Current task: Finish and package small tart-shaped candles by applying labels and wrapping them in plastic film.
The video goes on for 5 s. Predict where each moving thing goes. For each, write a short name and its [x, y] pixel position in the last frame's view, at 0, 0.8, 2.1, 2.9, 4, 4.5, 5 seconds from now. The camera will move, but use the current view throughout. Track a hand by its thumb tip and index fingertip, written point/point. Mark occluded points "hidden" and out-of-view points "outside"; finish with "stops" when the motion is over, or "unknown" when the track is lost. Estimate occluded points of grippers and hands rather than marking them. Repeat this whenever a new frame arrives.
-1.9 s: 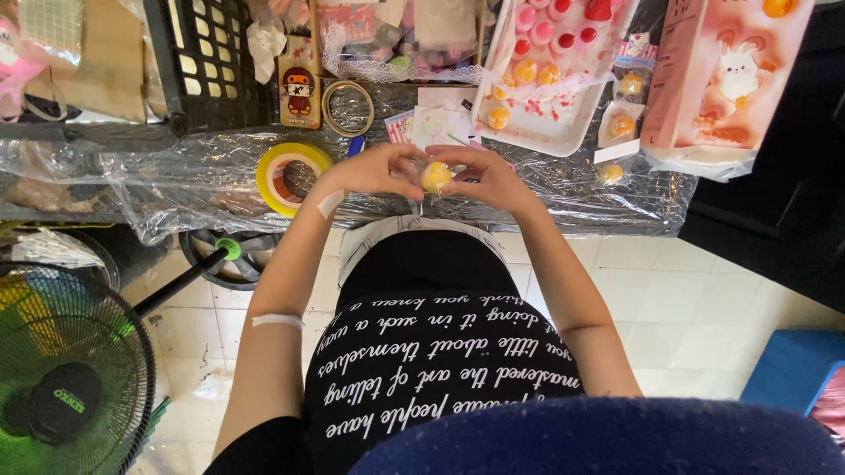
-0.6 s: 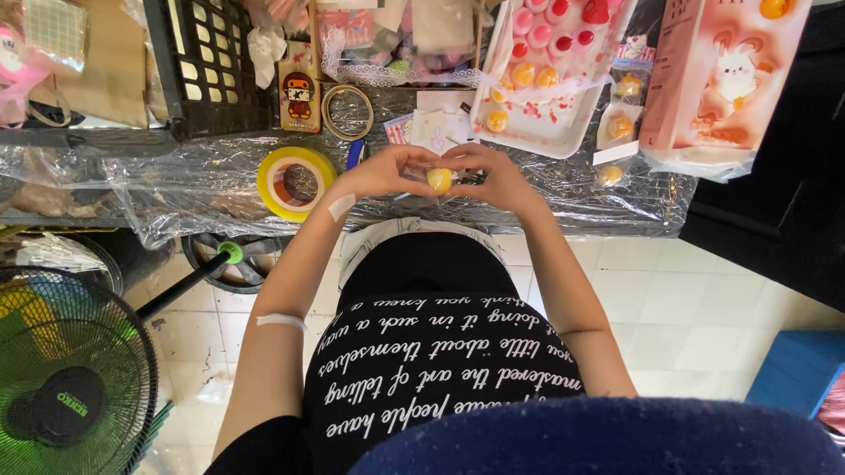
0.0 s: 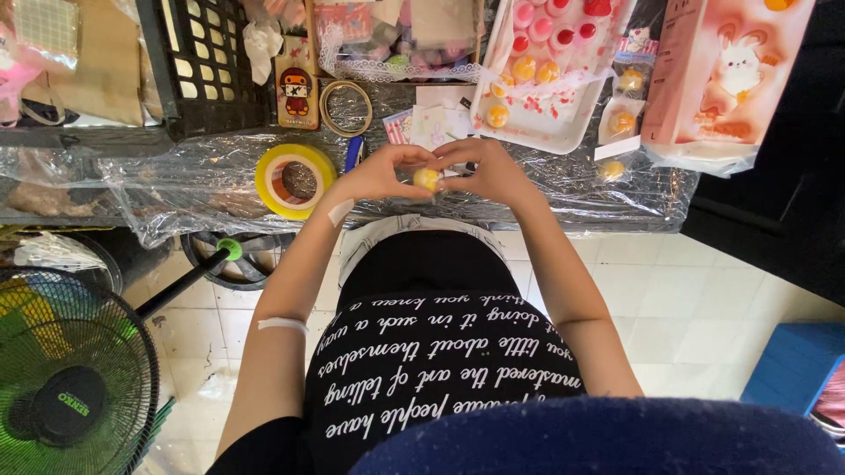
yellow tart candle in clear plastic bag: [425, 178] [427, 164] [423, 166] [422, 168] [419, 144] [480, 128] [478, 137]
left hand: [425, 199]/[435, 167] [438, 179]/[441, 140] [432, 192]/[429, 137] [428, 187]/[428, 159] [401, 140]/[409, 132] [424, 136]/[419, 119] [432, 120]/[423, 103]
right hand: [442, 190]/[432, 164] [445, 162]/[440, 153] [449, 138]/[437, 154] [435, 163]/[423, 156] [438, 138]/[441, 127] [482, 133]/[490, 111] [482, 140]/[489, 120]

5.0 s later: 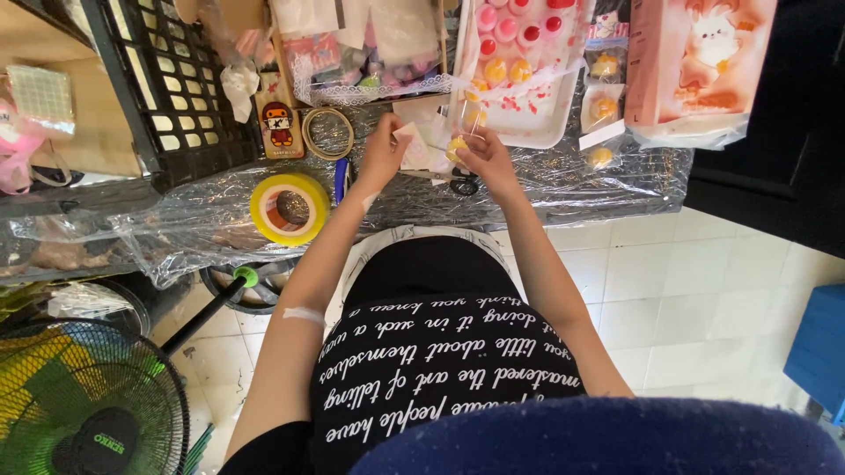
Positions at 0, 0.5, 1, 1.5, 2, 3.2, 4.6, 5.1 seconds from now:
yellow tart candle in clear plastic bag: [457, 148] [449, 147] [434, 161] [419, 167] stops
cream paper label with pink print: [411, 142] [430, 146] [418, 150] [399, 163] stops
left hand: [411, 137]/[401, 122] [425, 131]/[428, 120] [418, 133]/[410, 109] [399, 146]/[394, 134] [395, 146]/[389, 136] [393, 146]/[377, 139] [399, 148]/[391, 139] [399, 148]/[394, 142]
right hand: [461, 151]/[467, 130] [447, 156]/[452, 133] [447, 144]/[444, 143] [428, 151]/[427, 154] [423, 154]/[425, 157] [422, 139]/[429, 121] [420, 148]/[426, 143] [422, 146]/[421, 139]

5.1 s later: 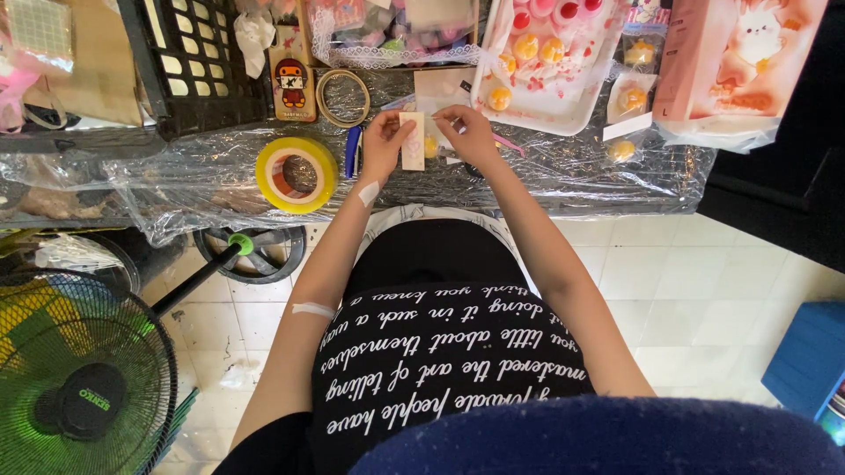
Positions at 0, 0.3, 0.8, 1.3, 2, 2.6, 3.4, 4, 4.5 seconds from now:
yellow tart candle in clear plastic bag: [429, 146] [431, 145] [436, 138] [437, 127] [432, 122] [432, 120] [428, 123] [425, 130] [426, 133]
cream paper label with pink print: [412, 140] [413, 141] [418, 132] [422, 113] [419, 108] [419, 105] [417, 108] [407, 123] [408, 130]
left hand: [412, 124]/[407, 117] [415, 124]/[408, 115] [420, 113]/[414, 106] [420, 136]/[419, 122] [409, 136]/[411, 121] [408, 131]/[403, 123] [405, 134]/[400, 124] [403, 151]/[396, 145] [409, 112]/[409, 99]
right hand: [437, 124]/[437, 116] [437, 121]/[439, 118] [432, 105]/[438, 102] [441, 93]/[445, 92] [442, 88]/[448, 87] [443, 86]/[446, 86] [441, 92]/[444, 93] [423, 99]/[426, 97] [421, 108]/[424, 104]

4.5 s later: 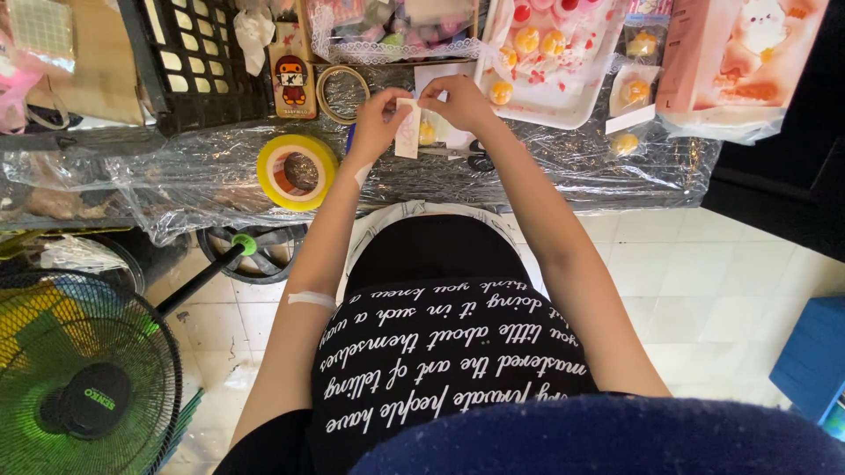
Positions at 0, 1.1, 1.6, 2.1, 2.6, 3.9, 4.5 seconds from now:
yellow tart candle in clear plastic bag: [426, 131] [429, 134] [424, 139] [429, 133] [420, 133] [407, 138] [378, 133]
cream paper label with pink print: [408, 128] [409, 125] [414, 122] [408, 128] [407, 123] [388, 130] [356, 129]
left hand: [409, 109]/[408, 97] [407, 107]/[415, 101] [406, 108]/[414, 103] [403, 108]/[409, 105] [398, 103]/[406, 100] [377, 109]/[383, 105] [339, 112]/[344, 107]
right hand: [421, 105]/[423, 101] [436, 110]/[436, 108] [435, 110]/[435, 104] [427, 110]/[430, 103] [424, 103]/[425, 101] [577, 75]/[581, 71] [324, 24]/[332, 27]

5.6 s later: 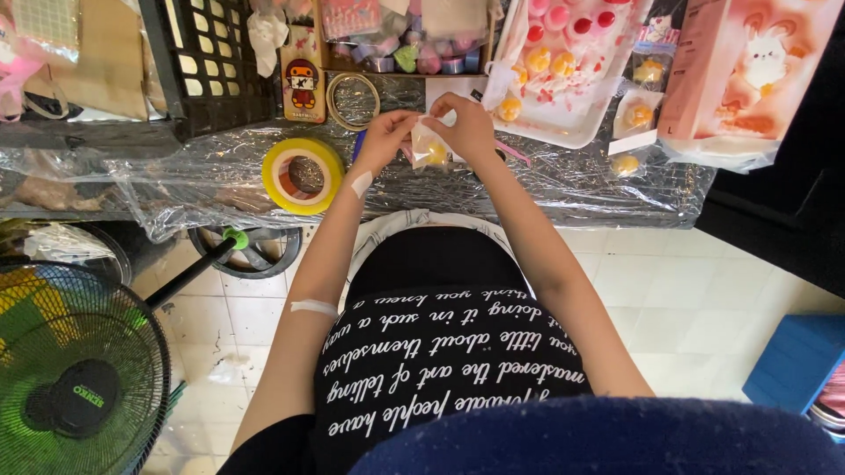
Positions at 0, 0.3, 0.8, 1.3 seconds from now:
right hand: [424, 121]/[436, 113] [426, 121]/[434, 114] [443, 125]/[447, 119] [448, 121]/[450, 117]

